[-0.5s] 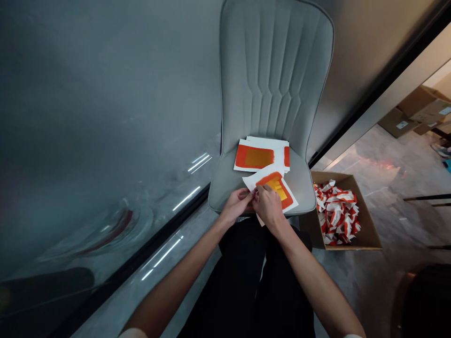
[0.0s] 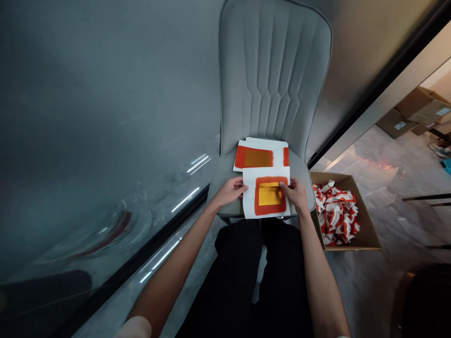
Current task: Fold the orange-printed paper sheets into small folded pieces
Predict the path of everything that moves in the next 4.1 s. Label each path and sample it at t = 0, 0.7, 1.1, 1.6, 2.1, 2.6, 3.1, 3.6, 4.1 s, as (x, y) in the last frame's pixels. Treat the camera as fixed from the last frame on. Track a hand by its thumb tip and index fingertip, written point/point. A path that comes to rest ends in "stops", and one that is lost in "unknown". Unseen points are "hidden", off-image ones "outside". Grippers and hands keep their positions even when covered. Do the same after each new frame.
white paper sheet with orange and gold print: (267, 192) (268, 194) (267, 197) (266, 202) stops
left hand: (251, 187)/(251, 184) (262, 198)/(265, 188) (261, 213)/(265, 194) (262, 218)/(264, 200) (261, 211)/(262, 204) (262, 205)/(261, 202) (264, 202)/(264, 201) (261, 210)/(261, 204) (258, 205)/(260, 205)
right hand: (281, 181)/(284, 181) (282, 189)/(289, 181) (279, 215)/(280, 198) (277, 214)/(276, 200) (279, 208)/(276, 204) (280, 205)/(282, 200) (279, 201)/(279, 202) stops

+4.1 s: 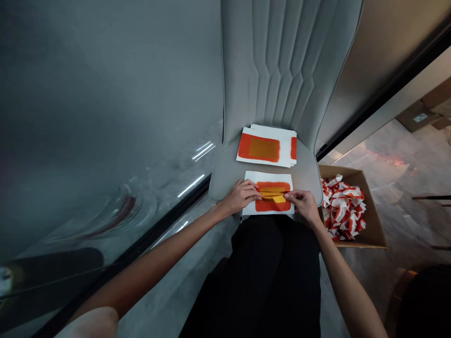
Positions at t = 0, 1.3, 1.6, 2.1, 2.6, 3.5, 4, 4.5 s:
left hand: (260, 198)/(263, 198) (265, 193)/(266, 192) (266, 198)/(266, 194) (264, 202)/(265, 195) (259, 207)/(266, 194) (256, 207)/(263, 192) (250, 204)/(259, 192) (246, 203)/(254, 190)
right hand: (285, 194)/(285, 197) (284, 192)/(286, 192) (284, 193)/(286, 193) (284, 195)/(286, 195) (285, 193)/(285, 191) (267, 201)/(262, 188) (262, 206)/(264, 188) (279, 206)/(281, 189)

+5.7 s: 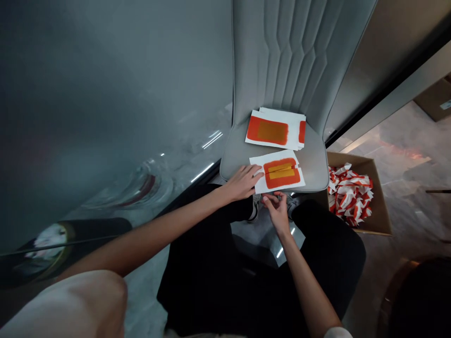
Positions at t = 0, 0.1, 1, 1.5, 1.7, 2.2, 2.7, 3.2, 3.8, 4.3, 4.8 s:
white paper sheet with orange and gold print: (278, 172) (279, 174) (285, 175) (282, 180) (283, 181) (278, 183) (278, 181) (280, 179) (279, 177) (276, 178) (274, 179)
left hand: (255, 189)/(264, 176) (258, 192)/(266, 179) (264, 189)/(271, 186) (264, 188)/(254, 169) (266, 191)/(257, 175) (269, 197)/(268, 181) (270, 196)/(262, 175) (270, 196)/(255, 171) (267, 196)/(256, 182) (269, 197)/(267, 193) (268, 200)/(268, 194)
right hand: (265, 197)/(274, 194) (267, 195)/(273, 191) (271, 187)/(275, 185) (272, 199)/(274, 193) (273, 199)/(274, 193) (275, 200)/(273, 194) (278, 195)/(292, 185) (278, 198)/(300, 199) (276, 200)/(278, 195) (272, 202)/(274, 194) (272, 203)/(274, 195)

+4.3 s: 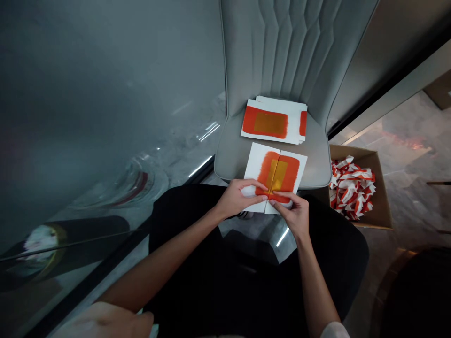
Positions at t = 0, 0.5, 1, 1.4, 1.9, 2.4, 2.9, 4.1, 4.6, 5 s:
white paper sheet with orange and gold print: (275, 177) (273, 178) (272, 179) (273, 178) (272, 181) (274, 181) (274, 185) (275, 194) (273, 204) (272, 207)
left hand: (268, 197)/(266, 192) (267, 200)/(266, 193) (269, 199)/(267, 193) (268, 198)/(268, 191) (267, 193)/(270, 191) (267, 193)/(273, 193) (267, 193)/(275, 195) (271, 195)/(275, 198) (270, 201)/(270, 202) (269, 200)/(271, 201)
right hand: (272, 202)/(274, 194) (271, 203)/(273, 195) (272, 200)/(274, 195) (273, 200)/(275, 194) (273, 197)/(275, 191) (275, 195)/(276, 190) (278, 195)/(276, 196) (282, 200)/(277, 193) (279, 203)/(274, 201) (277, 204)/(273, 204)

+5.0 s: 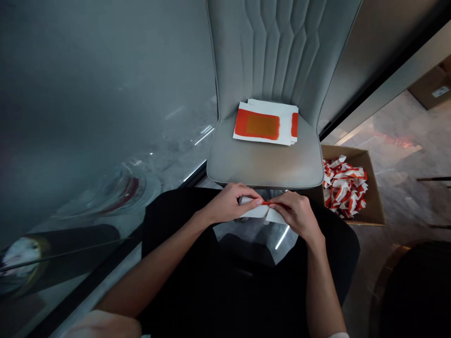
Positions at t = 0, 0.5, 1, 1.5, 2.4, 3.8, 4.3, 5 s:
white paper sheet with orange and gold print: (266, 208) (260, 215) (271, 185) (265, 189) (266, 172) (272, 173) stops
left hand: (262, 202)/(264, 202) (262, 200)/(262, 200) (256, 194)/(257, 183) (255, 187)/(254, 182) (261, 169)/(259, 167) (268, 187)/(273, 178) (268, 192)/(272, 184) (265, 190)/(271, 187)
right hand: (270, 205)/(266, 205) (267, 207)/(264, 208) (286, 187)/(289, 184) (279, 194)/(279, 187) (270, 179)/(275, 171) (269, 189)/(269, 178) (272, 191)/(270, 184) (271, 191)/(269, 186)

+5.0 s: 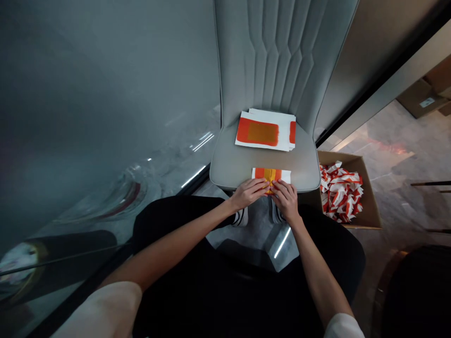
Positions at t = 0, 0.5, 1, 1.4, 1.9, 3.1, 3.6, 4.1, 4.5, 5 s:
left hand: (265, 194)/(271, 190) (267, 193)/(271, 190) (268, 191)/(271, 189) (267, 192)/(271, 190) (268, 191)/(271, 191) (265, 189)/(267, 189) (264, 181)/(267, 182) (265, 186)/(266, 185) (258, 179)/(261, 177) (257, 181)/(257, 174)
right hand: (271, 194)/(269, 189) (271, 192)/(269, 190) (271, 191)/(271, 190) (270, 193)/(270, 190) (271, 191)/(271, 191) (271, 191)/(269, 189) (271, 185)/(266, 183) (277, 173)/(276, 167) (275, 174)/(278, 175) (272, 175)/(276, 174)

